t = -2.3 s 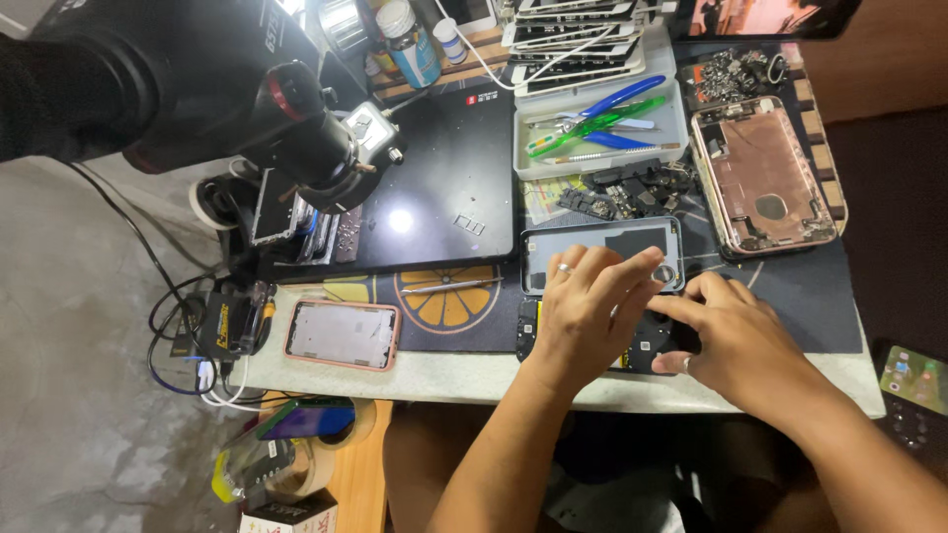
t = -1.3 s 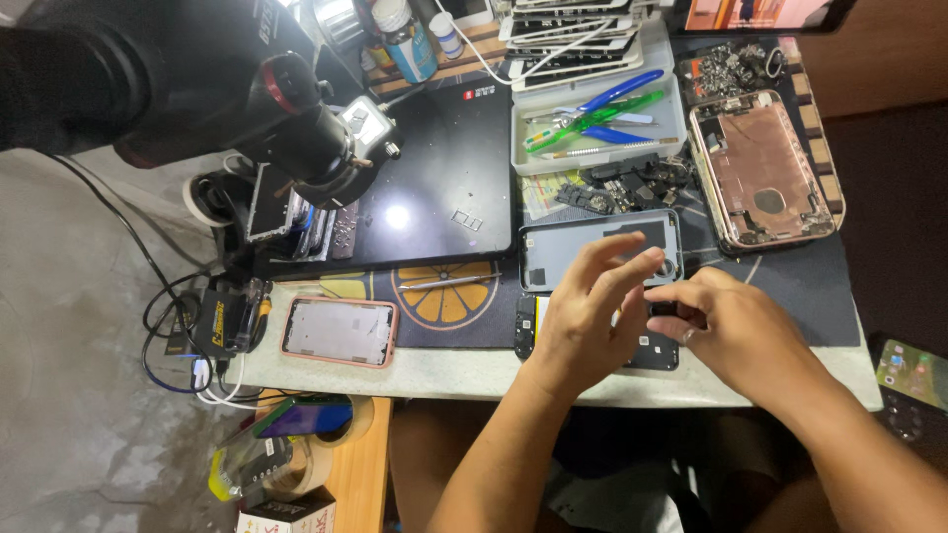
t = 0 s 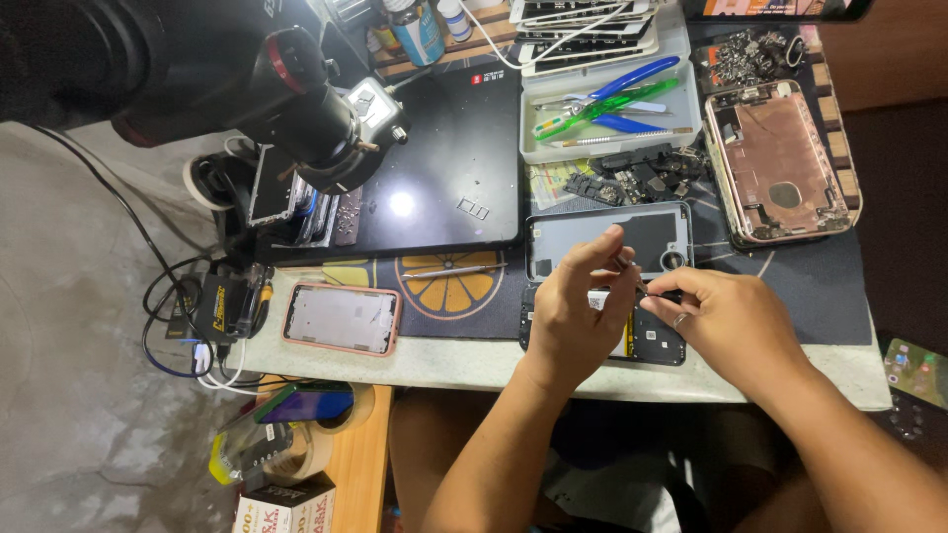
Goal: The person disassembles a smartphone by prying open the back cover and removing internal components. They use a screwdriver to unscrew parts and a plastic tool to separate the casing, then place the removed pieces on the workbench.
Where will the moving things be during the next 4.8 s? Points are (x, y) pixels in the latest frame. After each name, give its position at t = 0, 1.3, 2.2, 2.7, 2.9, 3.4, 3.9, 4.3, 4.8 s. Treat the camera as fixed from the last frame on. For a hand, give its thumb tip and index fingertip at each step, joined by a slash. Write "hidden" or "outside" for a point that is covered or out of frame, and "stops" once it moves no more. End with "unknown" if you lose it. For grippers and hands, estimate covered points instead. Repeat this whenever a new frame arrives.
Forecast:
thin metal precision screwdriver: (628, 277) (627, 266) (675, 289) hidden hidden hidden hidden hidden hidden
left hand: (633, 271)/(618, 229) (629, 266)/(601, 229) (666, 293)/(678, 254) (688, 302)/(728, 265) (700, 303)/(733, 263) (676, 290)/(703, 246) (685, 299)/(721, 254) (712, 289)/(736, 239) (699, 277)/(716, 233)
right hand: (643, 306)/(656, 293) (675, 292)/(677, 281) (670, 313)/(672, 291) (689, 298)/(697, 299) (685, 298)/(693, 297) (671, 298)/(674, 285) (682, 305)/(685, 290) (691, 297)/(690, 293) (682, 302)/(680, 287)

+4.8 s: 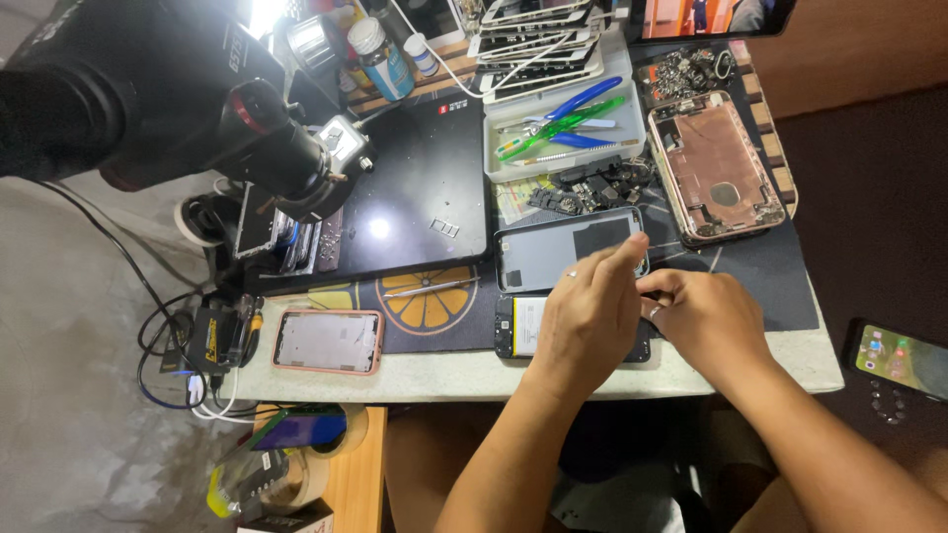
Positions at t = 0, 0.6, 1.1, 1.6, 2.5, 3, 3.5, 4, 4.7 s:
thin metal precision screwdriver: hidden hidden hidden (628, 277) (589, 274) (595, 274) (637, 275) hidden hidden
left hand: (636, 277)/(640, 236) (632, 274)/(628, 237) (638, 279)/(634, 241) (632, 281)/(625, 243) (596, 268)/(559, 237) (600, 266)/(567, 236) (639, 275)/(628, 242) (646, 279)/(634, 246) (640, 288)/(651, 253)
right hand: (637, 303)/(636, 289) (641, 304)/(636, 295) (656, 311)/(639, 294) (648, 309)/(632, 295) (627, 297)/(633, 291) (648, 302)/(656, 287) (642, 310)/(648, 298) stops

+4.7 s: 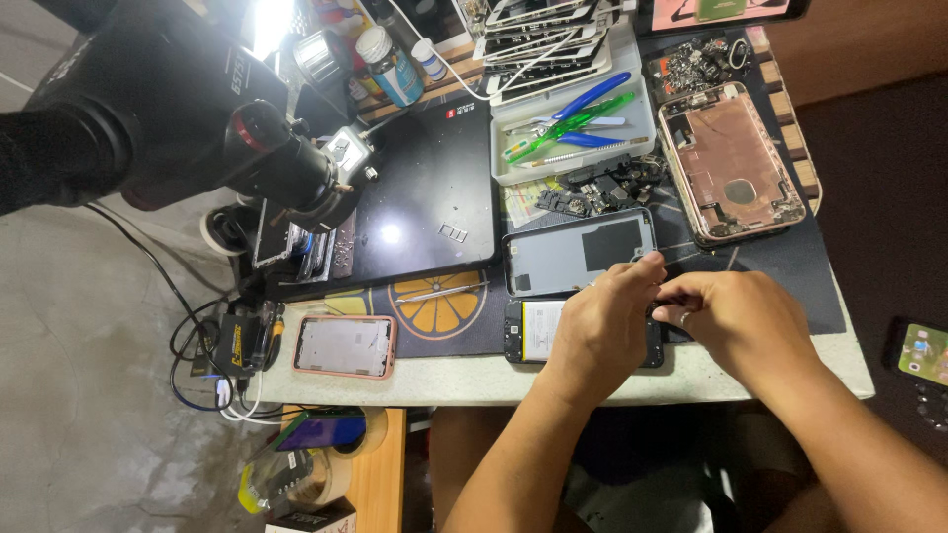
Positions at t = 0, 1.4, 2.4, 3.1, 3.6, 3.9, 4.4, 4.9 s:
thin metal precision screwdriver: hidden hidden hidden (642, 279) (621, 284) (622, 288) (632, 301) (634, 305)
left hand: (648, 292)/(657, 256) (664, 283)/(663, 249) (666, 292)/(661, 251) (646, 283)/(631, 246) (623, 276)/(591, 247) (630, 277)/(595, 248) (635, 304)/(613, 280) (641, 308)/(623, 285)
right hand: (656, 313)/(660, 295) (663, 311)/(656, 294) (672, 306)/(659, 293) (654, 307)/(658, 292) (651, 302)/(661, 299) (646, 306)/(653, 302) (654, 331)/(663, 315) (651, 333)/(659, 322)

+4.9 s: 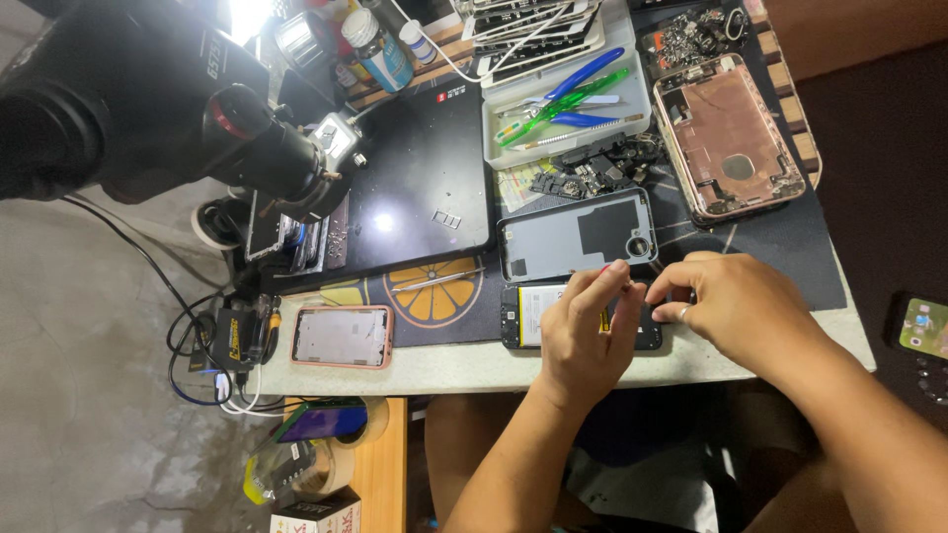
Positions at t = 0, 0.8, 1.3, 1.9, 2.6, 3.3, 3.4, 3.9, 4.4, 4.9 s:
left hand: (637, 287)/(617, 264) (653, 301)/(651, 272) (652, 297)/(657, 271) (655, 306)/(675, 273) (659, 300)/(663, 270) (653, 294)/(657, 264) (655, 296)/(659, 265) (656, 298)/(665, 267) (660, 288)/(649, 256) (653, 290)/(646, 259)

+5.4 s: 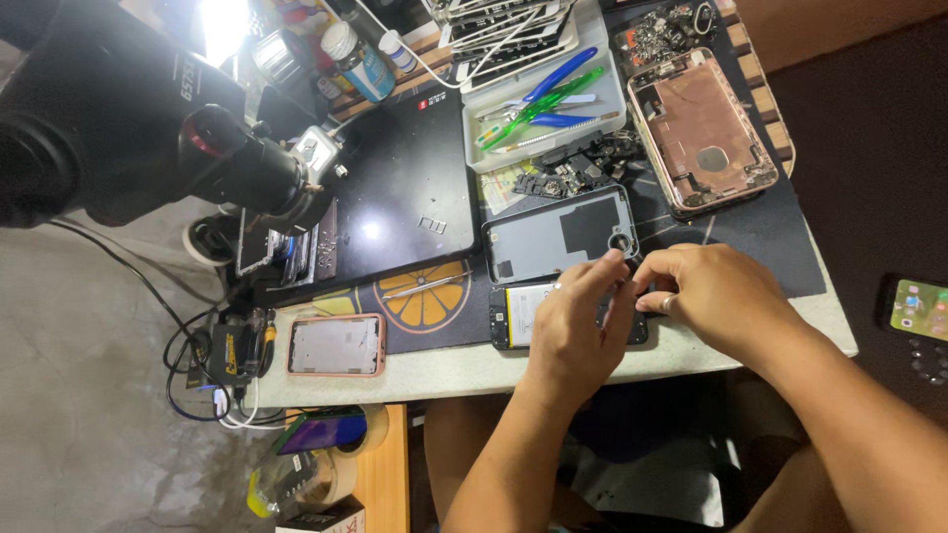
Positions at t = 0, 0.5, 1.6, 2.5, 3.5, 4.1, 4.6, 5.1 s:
thin metal precision screwdriver: (625, 277) (592, 277) (569, 282) (585, 281) hidden hidden hidden (591, 275)
left hand: (629, 286)/(613, 253) (602, 279)/(560, 250) (575, 277)/(539, 254) (580, 283)/(566, 254) (589, 288)/(592, 266) (595, 282)/(581, 257) (597, 279)/(585, 250) (590, 285)/(583, 251)
right hand: (633, 305)/(643, 293) (622, 300)/(635, 295) (612, 312)/(608, 287) (608, 312)/(608, 284) (614, 313)/(607, 289) (609, 312)/(603, 288) stops

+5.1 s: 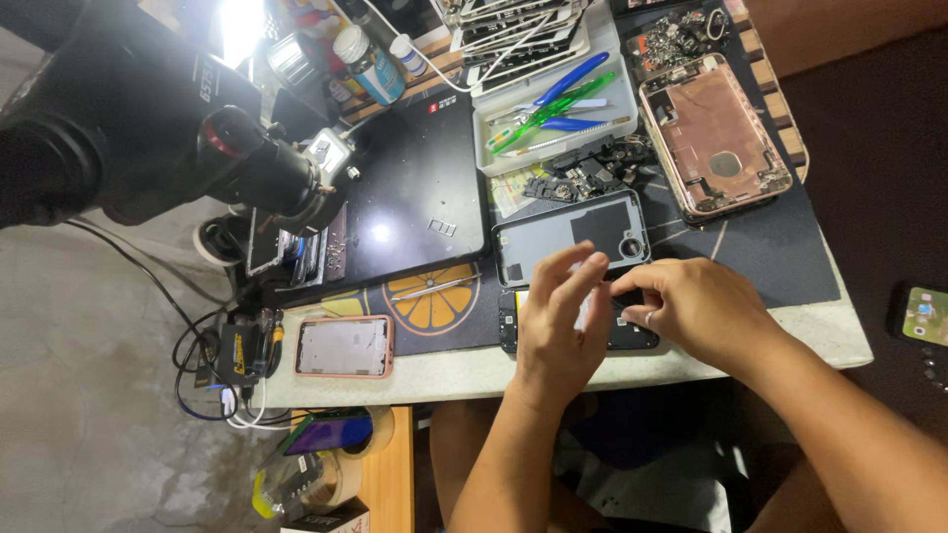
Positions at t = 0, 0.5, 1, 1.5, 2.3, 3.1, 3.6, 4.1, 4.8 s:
thin metal precision screwdriver: (606, 278) (597, 281) (581, 280) (573, 285) (559, 282) (577, 327) (590, 321) (617, 320) hidden
left hand: (604, 288)/(598, 255) (598, 283)/(587, 251) (587, 277)/(562, 251) (577, 280)/(544, 258) (554, 287)/(516, 263) (573, 332)/(547, 318) (584, 323)/(566, 308) (600, 323)/(599, 304) (607, 329)/(612, 306)
right hand: (620, 316)/(612, 291) (618, 317)/(614, 291) (617, 313)/(615, 292) (602, 301)/(606, 295) (600, 282)/(600, 289) (624, 351)/(613, 303) (625, 352)/(612, 306) (611, 352)/(609, 313) (617, 344)/(617, 313)

